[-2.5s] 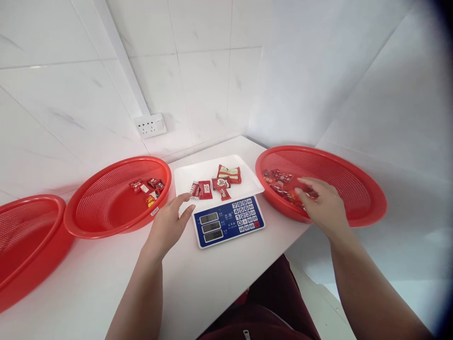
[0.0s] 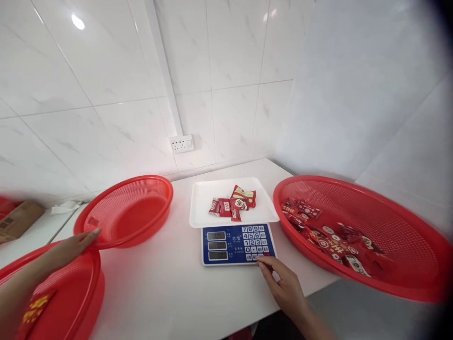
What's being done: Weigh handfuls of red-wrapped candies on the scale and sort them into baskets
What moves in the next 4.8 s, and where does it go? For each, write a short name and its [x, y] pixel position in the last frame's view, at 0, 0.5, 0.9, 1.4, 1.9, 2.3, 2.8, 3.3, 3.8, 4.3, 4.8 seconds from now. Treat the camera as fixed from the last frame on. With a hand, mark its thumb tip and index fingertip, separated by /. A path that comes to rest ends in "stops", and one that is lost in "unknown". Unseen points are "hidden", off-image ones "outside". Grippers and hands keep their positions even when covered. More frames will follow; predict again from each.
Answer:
red plastic basket with white sticker: [46, 297] [43, 247] stops
red plastic basket: [125, 212] [132, 243] [134, 232] [136, 218] stops
red candy with white lettering: [214, 206] [214, 206] [214, 206] [216, 205] [205, 204] [186, 214] [148, 233] stops
red candy with small white label: [225, 207] [225, 207] [225, 207] [225, 207] [220, 207] [218, 207] [215, 206] [201, 209] [185, 213] [166, 217] [166, 217]
small red candy: [236, 214] [236, 214] [236, 214] hidden hidden hidden hidden [226, 213] [178, 204] [132, 230] [132, 230]
red candy with round white logo: [239, 204] [239, 204] [239, 204] hidden hidden hidden hidden hidden [235, 203] [225, 210] [193, 212]
right hand: [261, 264]/[255, 260] [265, 266]/[259, 262] [264, 266]/[257, 262] [238, 214]/[235, 207] [224, 214]/[222, 204] [219, 215]/[220, 206] [222, 209]/[219, 201] [232, 214]/[231, 208] [240, 204]/[237, 194] [233, 207]/[229, 208] [244, 202]/[241, 189]

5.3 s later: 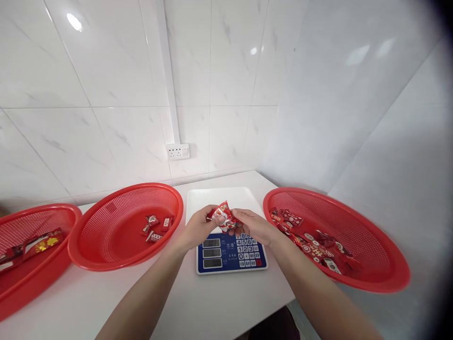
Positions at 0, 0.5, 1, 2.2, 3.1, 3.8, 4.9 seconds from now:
large red and cream snack packet: [223, 217] [221, 219] [224, 224] [152, 212] stops
left hand: [224, 215]/[223, 209] [219, 213]/[215, 216] [214, 211]/[214, 221] [149, 200]/[150, 200] [178, 199]/[178, 195] stops
right hand: [232, 210]/[223, 219] [231, 214]/[228, 224] [235, 212]/[237, 228] [286, 217]/[279, 207] [312, 220]/[314, 207] [311, 259]/[312, 226] [223, 201]/[234, 203]

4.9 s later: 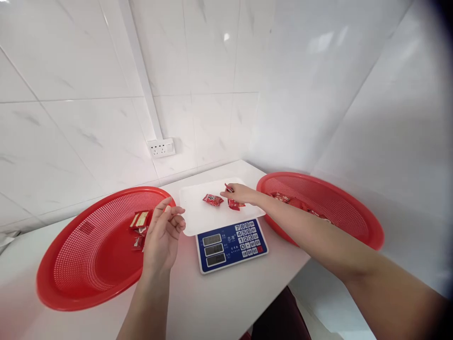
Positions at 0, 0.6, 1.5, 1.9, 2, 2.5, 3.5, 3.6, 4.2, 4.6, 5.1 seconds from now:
red candy with white rectangular label: hidden [223, 179] [218, 188] stops
dark red candy with white logo: hidden hidden hidden hidden hidden hidden hidden hidden hidden [316, 205] [248, 192]
orange-red candy: hidden hidden hidden [221, 198] [211, 213] [203, 212] [195, 210] [191, 212] [190, 214] [189, 215] [188, 218]
left hand: [171, 205]/[172, 198] [167, 206]/[169, 197] [172, 206]/[174, 200] [189, 210]/[188, 202] [210, 222]/[204, 204] [205, 217]/[203, 209] [203, 215]/[199, 209] [203, 215]/[197, 208] [203, 215]/[197, 209] [202, 215]/[197, 210] [200, 215]/[197, 212]
right hand: [219, 195]/[229, 196] [218, 180]/[222, 184] [226, 185]/[225, 180] [219, 191]/[215, 183] [210, 203]/[208, 195] [279, 195]/[271, 191] [317, 207]/[318, 205] [319, 209]/[320, 207] [316, 226]/[316, 223] [321, 205]/[323, 204] [254, 196]/[249, 188]

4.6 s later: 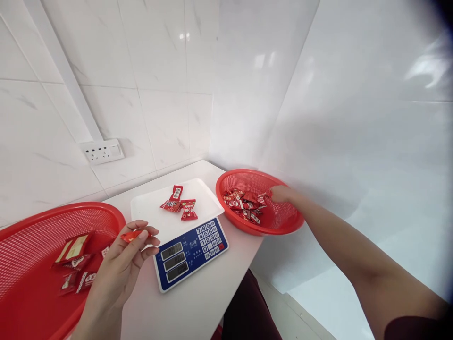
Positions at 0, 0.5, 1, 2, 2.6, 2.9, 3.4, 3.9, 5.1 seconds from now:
dark red candy with white logo: [263, 197] [205, 195] [186, 196] [189, 198] stops
orange-red candy: [133, 234] [130, 239] [125, 239] [127, 240] [176, 259] [168, 258] [147, 247] [95, 243] [141, 244]
red candy with yellow lettering: hidden hidden hidden hidden [190, 261] [190, 258] [187, 243] [211, 211] [181, 218]
left hand: [149, 231]/[145, 226] [145, 232]/[145, 228] [141, 233]/[141, 229] [143, 234]/[144, 229] [186, 258]/[182, 267] [184, 254]/[176, 263] [164, 237]/[163, 244] [93, 230]/[94, 235] [153, 239]/[149, 238]
right hand: [266, 196]/[267, 195] [210, 197]/[206, 190] [182, 204]/[175, 197] [192, 211]/[186, 204] [177, 273]/[183, 269] [188, 256]/[196, 270] [192, 242]/[191, 251] [215, 215]/[214, 216] [221, 235]/[217, 233]

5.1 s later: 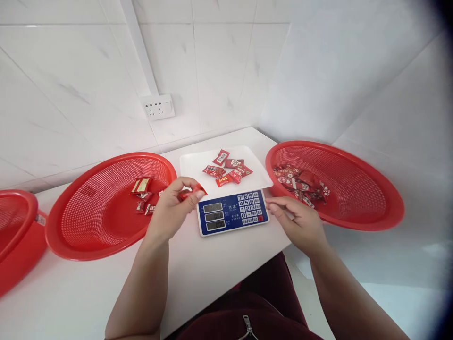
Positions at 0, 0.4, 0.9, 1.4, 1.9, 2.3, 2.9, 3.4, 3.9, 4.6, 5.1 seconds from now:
orange-red candy: [193, 193] [271, 255] [290, 267] [301, 272] [304, 329] [288, 287] [237, 220] [247, 183] [237, 179] [249, 179] [249, 179]
left hand: [203, 191]/[199, 190] [267, 271]/[260, 261] [269, 265]/[255, 277] [269, 261]/[259, 278] [263, 282]/[258, 301] [259, 266]/[253, 283] [232, 233]/[233, 251] [212, 227]/[214, 233] [215, 229]/[216, 233] [205, 225]/[207, 228] [206, 228]/[207, 231]
right hand: [271, 205]/[265, 203] [261, 263]/[257, 267] [267, 260]/[271, 278] [268, 264]/[272, 274] [262, 282]/[270, 295] [255, 270]/[261, 279] [231, 236]/[235, 247] [244, 191]/[238, 188] [239, 184]/[231, 181] [268, 204]/[264, 207] [268, 207]/[271, 217]

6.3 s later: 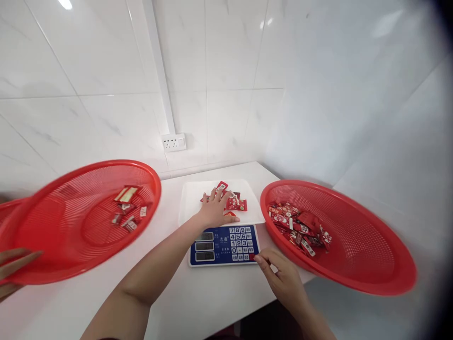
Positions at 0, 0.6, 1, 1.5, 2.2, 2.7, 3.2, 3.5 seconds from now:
red plastic basket with white sticker: [8, 215] [8, 215] [41, 234] [121, 210] stops
red candy with white pattern: [238, 204] [238, 204] [238, 204] [238, 204] [226, 208] [182, 205] [141, 202] [141, 202]
dark red candy with white logo: [234, 195] [234, 195] [234, 195] [234, 195] [234, 195] [234, 195] [223, 198] [223, 198]
orange-red candy: [232, 216] [232, 216] [232, 216] [232, 216] [219, 212] [212, 210] [209, 204] hidden
left hand: [240, 221]/[230, 192] [219, 205]/[218, 186] [123, 198]/[107, 191] [157, 228]/[160, 212] [226, 203]/[228, 205] [165, 191]/[166, 187] [213, 208]/[221, 197] [207, 202]/[216, 191]
right hand: [257, 255]/[259, 267] [260, 259]/[263, 271] [256, 250]/[254, 256] [233, 223]/[230, 214] [231, 196]/[226, 187] [218, 212]/[210, 202] [228, 200]/[224, 198] [224, 201]/[222, 197]

